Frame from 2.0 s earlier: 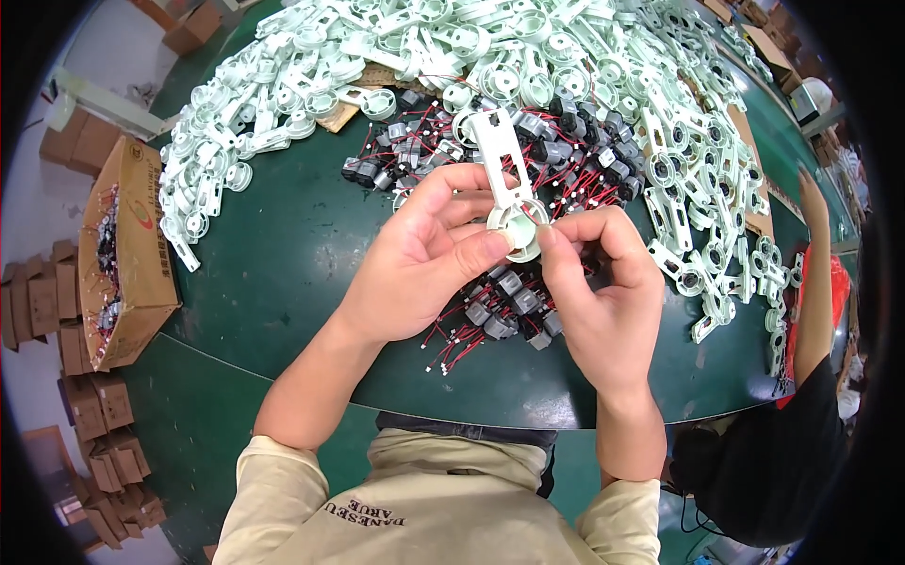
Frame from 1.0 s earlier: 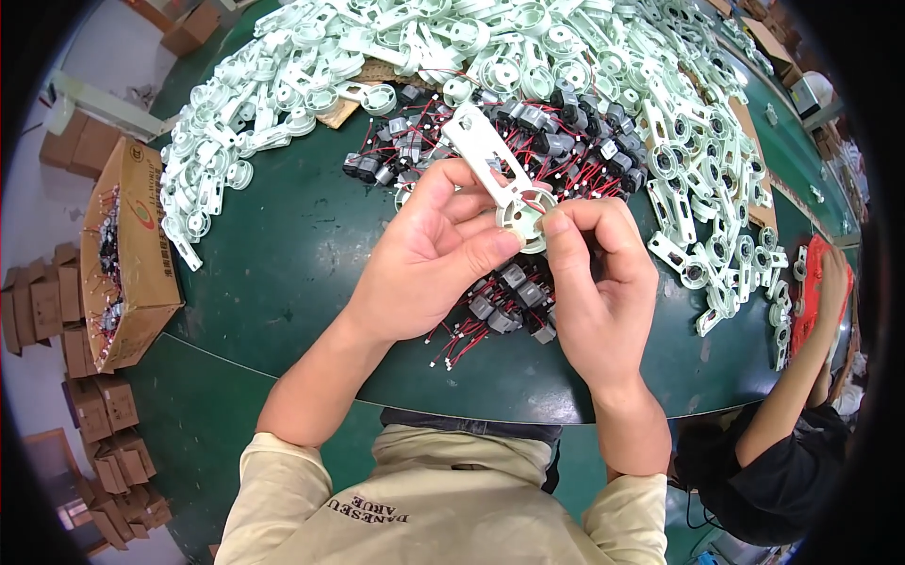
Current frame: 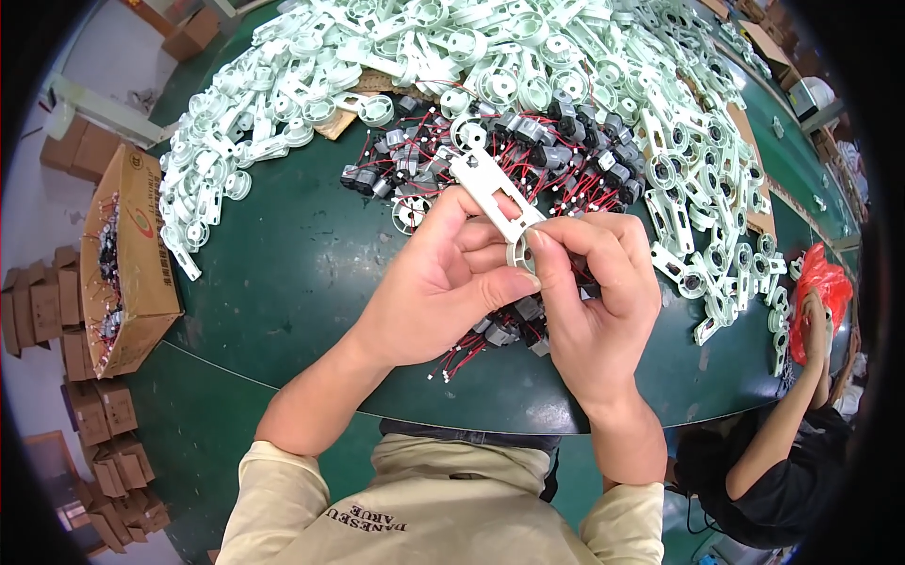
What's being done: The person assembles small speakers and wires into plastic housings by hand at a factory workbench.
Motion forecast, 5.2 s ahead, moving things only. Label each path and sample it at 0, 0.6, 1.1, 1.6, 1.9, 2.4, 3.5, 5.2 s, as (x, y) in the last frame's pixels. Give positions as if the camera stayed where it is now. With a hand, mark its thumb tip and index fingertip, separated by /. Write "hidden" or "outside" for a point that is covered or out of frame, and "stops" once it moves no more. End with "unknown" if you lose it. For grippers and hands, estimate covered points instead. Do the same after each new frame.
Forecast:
pale green plastic housing: (501, 203) (447, 179) (505, 189) (522, 184) (486, 201) (499, 190) (518, 192) hidden
small black speaker with red wires: (583, 277) (538, 285) (533, 240) (527, 243) (526, 229) (502, 236) (527, 240) hidden
bunch of pale green plastic housings: (202, 169) (202, 169) (202, 169) (202, 169) (202, 169) (202, 169) (202, 169) (218, 184)
left hand: (522, 279)/(510, 212) (450, 199)/(447, 171) (497, 241)/(489, 191) (506, 248)/(508, 201) (501, 254)/(510, 194) (497, 238)/(508, 190) (517, 270)/(509, 217) (208, 151)/(195, 165)
right hand: (542, 243)/(548, 229) (511, 301)/(514, 272) (528, 264)/(538, 226) (526, 266)/(537, 233) (543, 242)/(547, 206) (528, 252)/(534, 225) (537, 246)/(536, 209) (617, 192)/(612, 179)

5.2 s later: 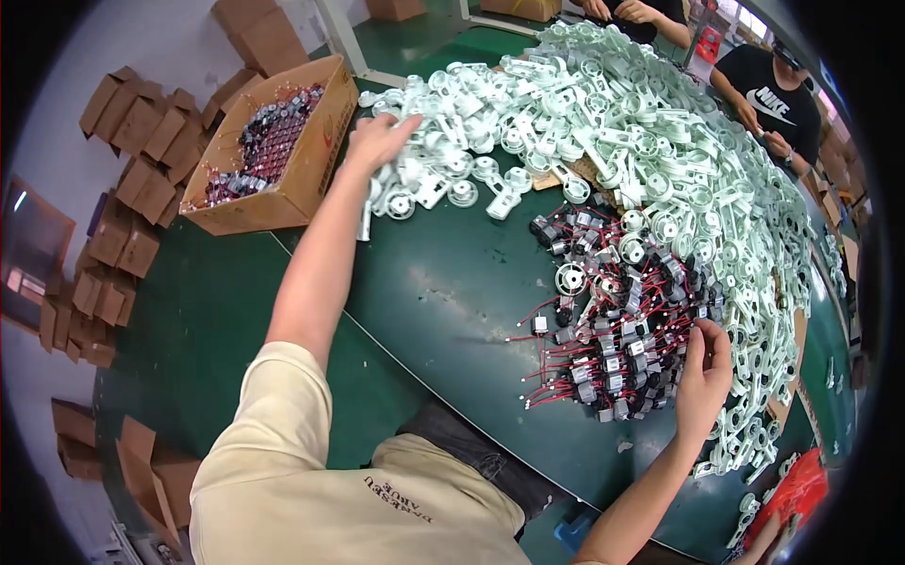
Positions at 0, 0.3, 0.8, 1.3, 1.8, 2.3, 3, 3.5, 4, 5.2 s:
pale green plastic housing: hidden (348, 182) (365, 174) (447, 240) (620, 241) (596, 210) (667, 300) (662, 301) (660, 303) (655, 306)
pale green plastic housing: (366, 215) (413, 266) (535, 274) stops
small black speaker with red wires: hidden hidden hidden hidden hidden (551, 317) (668, 372) stops
bunch of pale green plastic housings: (420, 153) (458, 191) (460, 201) stops
left hand: (422, 120)/(395, 120) (460, 147)/(426, 145) (379, 187)/(377, 170) (442, 250)/(448, 222) (595, 224)/(618, 214) (575, 221)/(598, 194) (631, 317)/(648, 285) (634, 309)/(644, 305) (643, 321)/(647, 301) (635, 345)/(646, 314)
right hand: (700, 336)/(700, 326) (700, 332)/(699, 322) (706, 335)/(704, 324) (687, 340)/(687, 330) (588, 358)/(593, 346) (579, 364)/(567, 330) (649, 339)/(653, 338) (651, 340)/(653, 348) (652, 337)/(660, 338) (649, 341)/(656, 341)

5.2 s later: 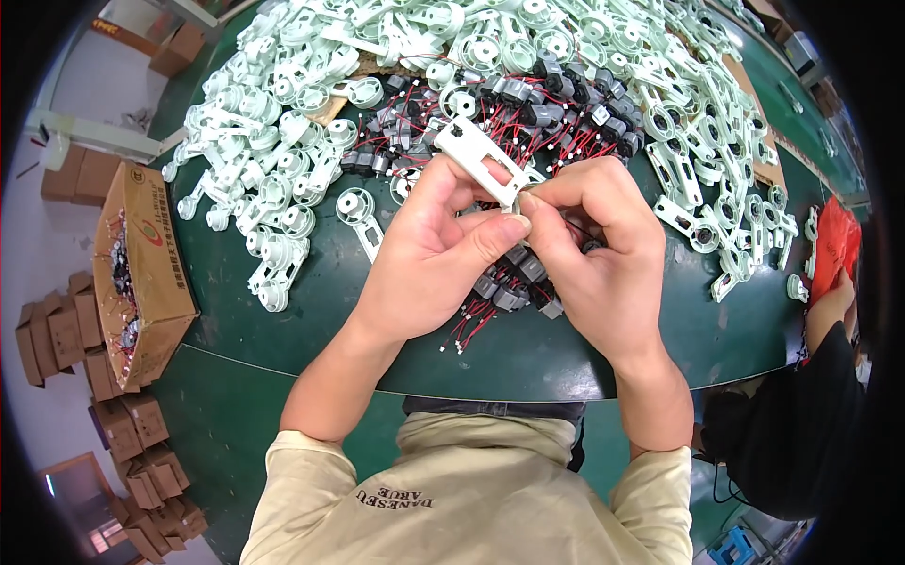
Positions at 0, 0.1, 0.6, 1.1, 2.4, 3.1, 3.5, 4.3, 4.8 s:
pale green plastic housing: (489, 168) (484, 166) (428, 145) (504, 153) (481, 158) (527, 151) (510, 143) (682, 93) hidden
pale green plastic housing: (362, 223) (362, 223) (362, 223) (362, 223) (362, 223) (362, 223) (362, 223) (362, 223) (371, 246)
small black speaker with red wires: (583, 230) (584, 229) (543, 197) (536, 199) (498, 204) (531, 198) (523, 190) (682, 113) hidden
left hand: (515, 223)/(504, 175) (512, 219)/(503, 173) (439, 166)/(430, 138) (497, 208)/(493, 172) (495, 203)/(505, 159) (522, 220)/(517, 161) (509, 215)/(504, 157) (385, 175)/(373, 134) (356, 232)/(380, 205)
right hand: (534, 204)/(541, 202) (532, 205)/(539, 198) (536, 218)/(551, 175) (541, 225)/(541, 185) (521, 220)/(531, 189) (533, 194)/(539, 165) (538, 192)/(533, 160) (689, 121)/(710, 108) (507, 311)/(488, 293)

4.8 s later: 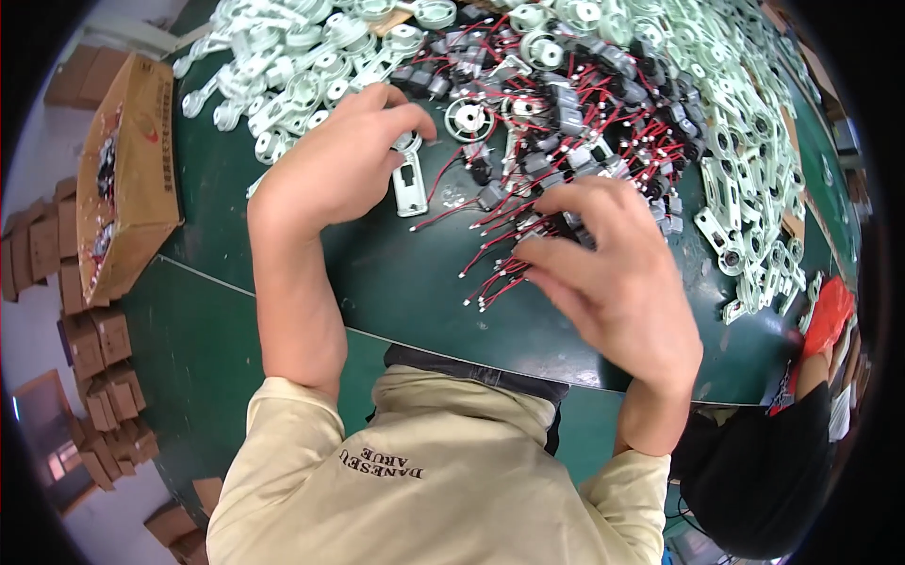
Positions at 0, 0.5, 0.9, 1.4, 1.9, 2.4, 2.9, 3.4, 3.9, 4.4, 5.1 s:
pale green plastic housing: (407, 172) (378, 67) (553, 75) (589, 110) (595, 112) (597, 114) (596, 114) (580, 106) (528, 58) (536, 88) (570, 73)
small black speaker with red wires: (570, 229) (577, 238) (653, 206) (653, 222) (652, 220) (654, 222) (650, 221) (647, 210) (615, 186) (618, 165) (622, 208)
left hand: (389, 155)/(426, 132) (375, 72)/(430, 30) (541, 101)/(570, 83) (565, 139)/(595, 119) (571, 147)/(581, 107) (583, 150)/(586, 109) (584, 159)/(590, 115) (573, 148)/(569, 106) (528, 90)/(518, 54) (554, 131)/(562, 80) (552, 108)/(572, 83)
right hand: (552, 278)/(542, 253) (528, 221)/(528, 213) (656, 155)/(656, 144) (616, 178)/(631, 180) (611, 176)/(626, 178) (612, 167)/(631, 176) (612, 172)/(630, 180) (605, 177)/(615, 164) (597, 201)/(617, 155) (613, 192)/(630, 150) (614, 214)/(610, 164)

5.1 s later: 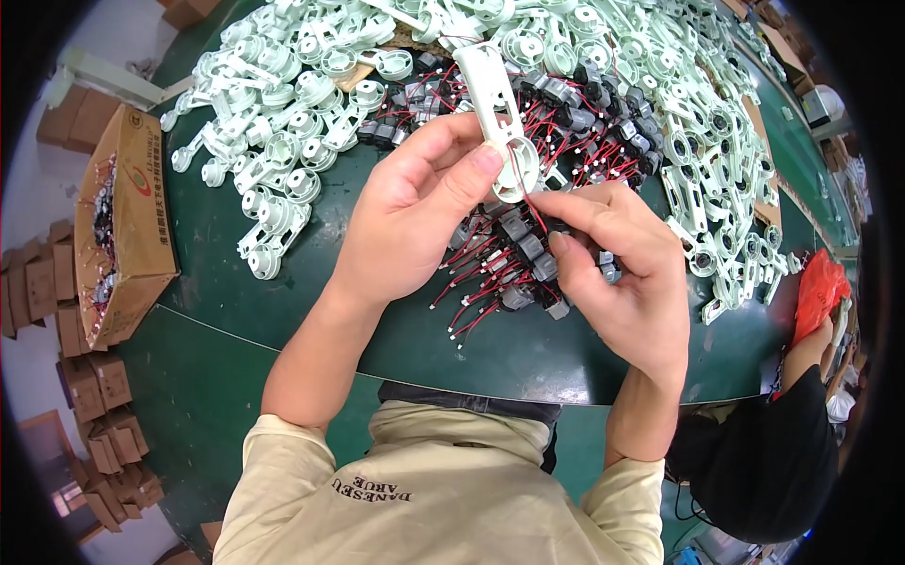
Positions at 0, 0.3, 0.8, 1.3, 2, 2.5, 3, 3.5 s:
pale green plastic housing: (499, 121) (536, 149) (553, 155) (512, 135) (504, 140) (531, 142) (542, 150) (540, 147)
small black speaker with red wires: (568, 234) (561, 198) (559, 200) (527, 186) (518, 189) (548, 188) (560, 196) (557, 195)
left hand: (489, 155)/(511, 125) (528, 197)/(529, 156) (527, 201)/(529, 166) (527, 198)/(528, 158) (518, 201)/(516, 152) (533, 213)/(536, 162) (541, 221)/(538, 166) (537, 225)/(536, 170)
right hand: (563, 241)/(551, 196) (554, 225)/(564, 179) (551, 221)/(567, 184) (539, 219)/(551, 179) (553, 204)/(553, 177) (571, 181)/(563, 162) (580, 186)/(573, 165) (568, 188)/(564, 165)

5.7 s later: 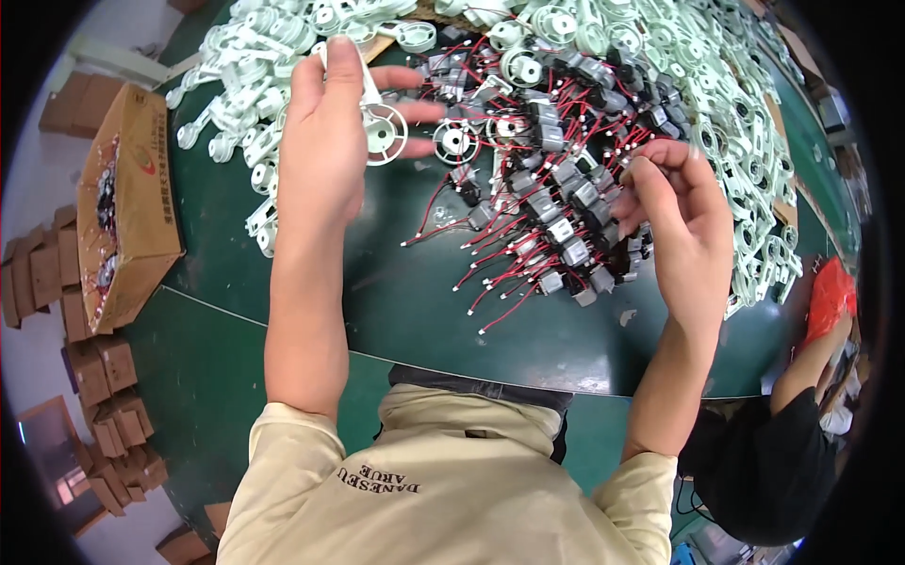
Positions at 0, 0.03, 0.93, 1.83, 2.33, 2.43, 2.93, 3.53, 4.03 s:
pale green plastic housing: (368, 107) (370, 108) (578, 153) (565, 140) (568, 153) (570, 155) (573, 149) (564, 151) (527, 108)
small black speaker with red wires: (635, 233) (634, 233) (627, 239) (642, 241) (646, 244) (644, 244) (644, 236) (636, 224) (611, 181)
left hand: (347, 38)/(369, 58) (348, 39)/(374, 60) (556, 174)/(573, 141) (579, 207)/(563, 135) (581, 219)/(563, 137) (583, 222)/(566, 139) (573, 193)/(571, 138) (576, 197)/(566, 148) (552, 160)/(523, 93)
right hand: (636, 170)/(633, 148) (642, 165)/(636, 147) (583, 201)/(588, 202) (592, 199)/(617, 213) (602, 202)/(622, 208) (604, 200)/(615, 210) (598, 199)/(611, 204) (592, 194)/(604, 187) (616, 205)/(622, 168)

